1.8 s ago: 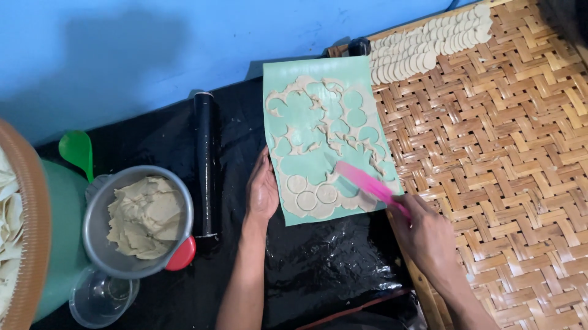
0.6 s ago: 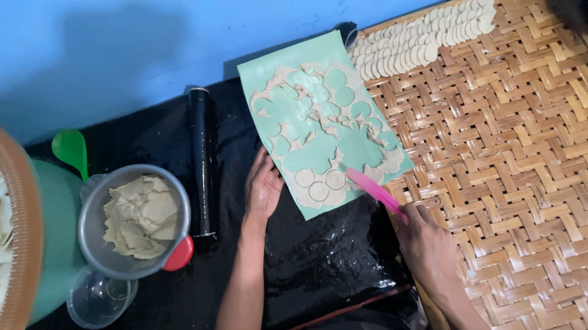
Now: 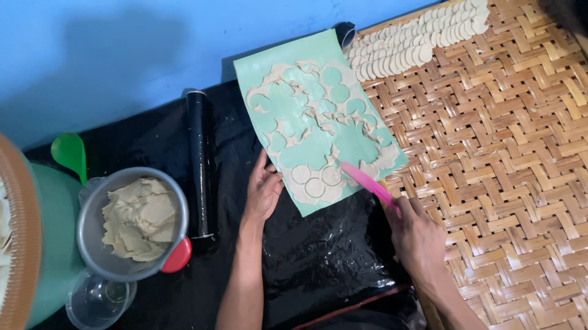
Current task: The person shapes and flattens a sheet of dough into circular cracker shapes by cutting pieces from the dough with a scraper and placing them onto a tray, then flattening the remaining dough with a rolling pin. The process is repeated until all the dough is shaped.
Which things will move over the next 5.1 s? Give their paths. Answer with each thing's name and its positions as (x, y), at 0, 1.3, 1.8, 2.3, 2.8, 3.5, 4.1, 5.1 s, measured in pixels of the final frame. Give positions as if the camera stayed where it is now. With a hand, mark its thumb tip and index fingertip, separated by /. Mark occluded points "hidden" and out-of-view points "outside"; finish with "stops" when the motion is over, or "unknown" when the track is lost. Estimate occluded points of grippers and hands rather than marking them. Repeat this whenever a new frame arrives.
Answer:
pink spatula: (370, 184) (379, 169) (369, 171) (371, 164) (467, 80) (471, 72) (390, 131) (350, 171)
round dough piece: (332, 175) (334, 173) (333, 174) (338, 159) (443, 57) (437, 52) stops
left hand: (282, 175)/(270, 141) (281, 173)/(271, 139) (281, 173)/(271, 142) (281, 174)/(271, 142) (281, 175)/(277, 142) (283, 174)/(279, 140) (272, 171)/(269, 139) (270, 170)/(267, 139)
right hand: (389, 209)/(396, 209) (396, 189)/(406, 179) (391, 185)/(395, 174) (395, 185)/(391, 185) (470, 104)/(475, 107) (470, 91)/(478, 93) (405, 154)/(411, 146) (377, 189)/(381, 180)

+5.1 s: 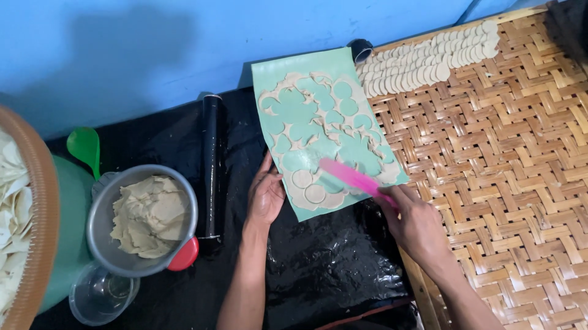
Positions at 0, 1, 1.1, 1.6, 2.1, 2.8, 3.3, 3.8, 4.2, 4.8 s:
pink spatula: (356, 181) (348, 189) (349, 188) (351, 180) (338, 180) (475, 105) (476, 90) (479, 87) (380, 156) (352, 188)
round dough piece: (302, 179) (303, 180) (303, 180) (303, 179) (302, 179) (456, 78) (452, 65) (445, 70) stops
right hand: (383, 200)/(387, 191) (370, 209)/(373, 199) (371, 206)/(375, 196) (369, 199)/(377, 192) (355, 194)/(361, 188) (472, 128)/(475, 130) (473, 109)/(478, 113) (483, 110)/(491, 111) (402, 178)/(405, 168) (373, 199)/(374, 189)

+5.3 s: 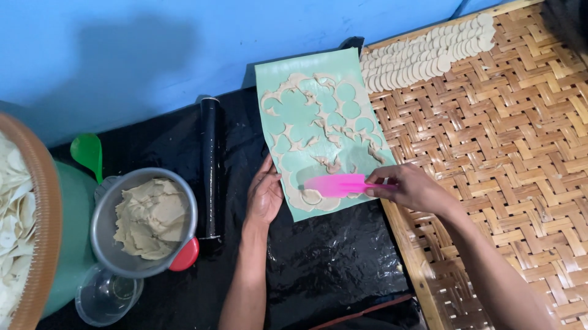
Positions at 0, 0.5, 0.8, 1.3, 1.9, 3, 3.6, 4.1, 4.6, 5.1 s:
pink spatula: (346, 185) (352, 173) (383, 143) (493, 81) (489, 78) (393, 183) (391, 196) (382, 203) (311, 237) (304, 172)
mint green plastic sheet: (324, 134) (324, 134) (328, 136) (330, 135) (333, 136) (289, 169) (287, 162) (291, 159) (293, 151) (291, 156)
beige dough scraps: (325, 137) (325, 137) (328, 139) (332, 137) (334, 137) (290, 169) (290, 165) (294, 162) (294, 158) (286, 155)
round dough piece: (311, 195) (315, 170) (351, 126) (472, 53) (465, 58) hidden hidden hidden hidden hidden
left hand: (277, 174)/(278, 147) (277, 175)/(278, 147) (281, 176)/(283, 148) (284, 173)/(284, 145) (287, 172)/(287, 145) (234, 215)/(233, 195) (293, 262)/(262, 236) (294, 261)/(264, 231) (288, 260)/(266, 229) (273, 247)/(275, 234)
right hand: (368, 192)/(369, 185) (372, 192)/(370, 192) (398, 166)/(397, 165) (491, 100)/(497, 103) (489, 103)/(502, 99) (408, 214)/(412, 200) (402, 229)/(406, 209) (396, 240)/(397, 220) (328, 262)/(324, 245) (345, 206)/(327, 183)

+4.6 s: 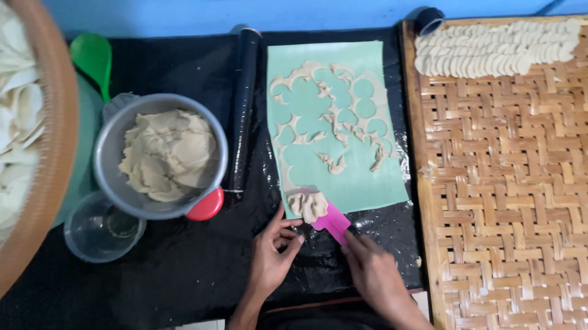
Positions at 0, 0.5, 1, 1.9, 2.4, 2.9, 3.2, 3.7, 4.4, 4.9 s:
pink spatula: (333, 220) (345, 151) (399, 215) (370, 122) (376, 163) (343, 152) (357, 157) (337, 132) (304, 123) (349, 181)
mint green plastic sheet: (334, 126) (331, 131) (318, 148) (315, 159) (315, 158) (316, 161) (320, 164) (319, 168) (320, 171) (334, 174)
beige dough scraps: (334, 134) (330, 128) (317, 145) (312, 149) (312, 153) (313, 158) (313, 163) (312, 167) (313, 170) (326, 187)
left hand: (302, 239)/(284, 202) (291, 222)/(291, 209) (262, 220)/(274, 220) (291, 230)/(304, 239) (288, 231)/(302, 241) (295, 234)/(305, 242) (285, 237)/(293, 248) (276, 236)/(283, 248) (275, 233)/(283, 245) (284, 232)/(294, 246)
right hand: (347, 250)/(345, 232) (380, 197)/(368, 169) (430, 264)/(428, 231) (385, 150)/(382, 128) (401, 208)/(402, 182) (363, 180)/(361, 160) (385, 204)/(378, 171) (362, 149)/(359, 132) (340, 127)/(325, 113) (399, 184)/(368, 179)

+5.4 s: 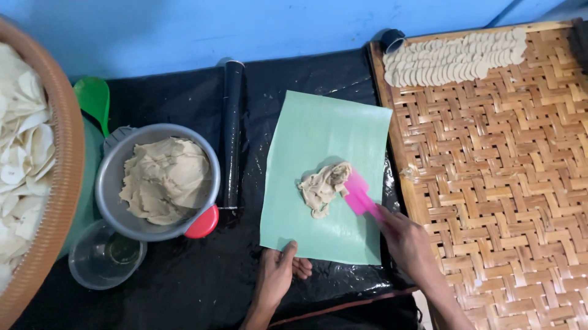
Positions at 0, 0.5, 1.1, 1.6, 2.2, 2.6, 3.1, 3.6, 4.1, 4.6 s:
pink spatula: (360, 198) (332, 209) (344, 209) (355, 219) (360, 224) (349, 197) (343, 206) (412, 145) (404, 156) (405, 164)
mint green plastic sheet: (327, 176) (329, 177) (327, 175) (326, 176) (329, 176) (327, 177) (326, 180) (326, 188) stops
black rolling pin: (232, 135) (232, 135) (232, 135) (232, 135) (232, 135) (232, 135) (232, 135) (220, 133) (263, 140) (295, 210)
beige dough scraps: (323, 188) (316, 194) (318, 192) (315, 194) (316, 192) (311, 188) (311, 192) (310, 200) stops
left hand: (294, 242)/(303, 255) (298, 243)/(309, 255) (308, 249)/(318, 260) (309, 248)/(318, 258) (308, 248)/(317, 257) (306, 248)/(313, 254) (317, 262)/(320, 285) (254, 169)/(226, 146) (261, 190)/(232, 160) (283, 227)/(282, 197)
right hand: (381, 222)/(381, 203) (367, 263)/(351, 222) (359, 251)/(361, 224) (384, 266)/(383, 231) (401, 248)/(392, 219) (380, 198)/(388, 199) (379, 219)/(385, 229) (419, 185)/(427, 176) (403, 194)/(418, 168) (339, 191)/(338, 174)

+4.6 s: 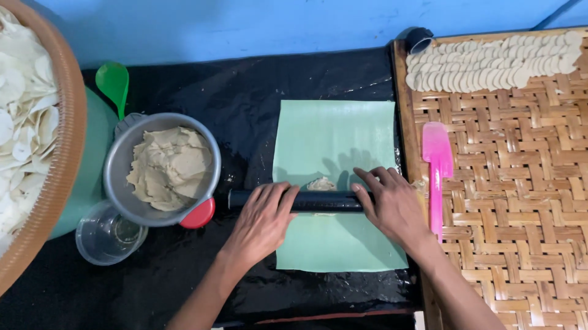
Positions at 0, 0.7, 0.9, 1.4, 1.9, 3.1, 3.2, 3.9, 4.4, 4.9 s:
mint green plastic sheet: (337, 183) (337, 183) (331, 195) (330, 190) stops
black rolling pin: (308, 201) (313, 227) (313, 239) (307, 212) (309, 192) (312, 169) (311, 160) (312, 207) (314, 187) (319, 209)
beige dough scraps: (321, 193) (321, 203) (320, 216) (321, 217) (318, 209) (319, 202) (318, 197) stops
left hand: (293, 216)/(295, 187) (287, 259)/(295, 226) (297, 253)/(297, 226) (297, 228)/(297, 201) (306, 184)/(289, 154) (305, 178)/(295, 145) (306, 161)/(291, 129) (302, 221)/(296, 193) (308, 158)/(288, 127) (311, 220)/(293, 186)
right hand: (355, 187)/(357, 169) (378, 253)/(366, 219) (372, 258)/(360, 229) (352, 211)/(353, 190) (338, 166)/(339, 139) (344, 148)/(346, 121) (342, 131)/(348, 106) (352, 192)/(359, 172) (344, 144)/(352, 115) (357, 200)/(372, 171)

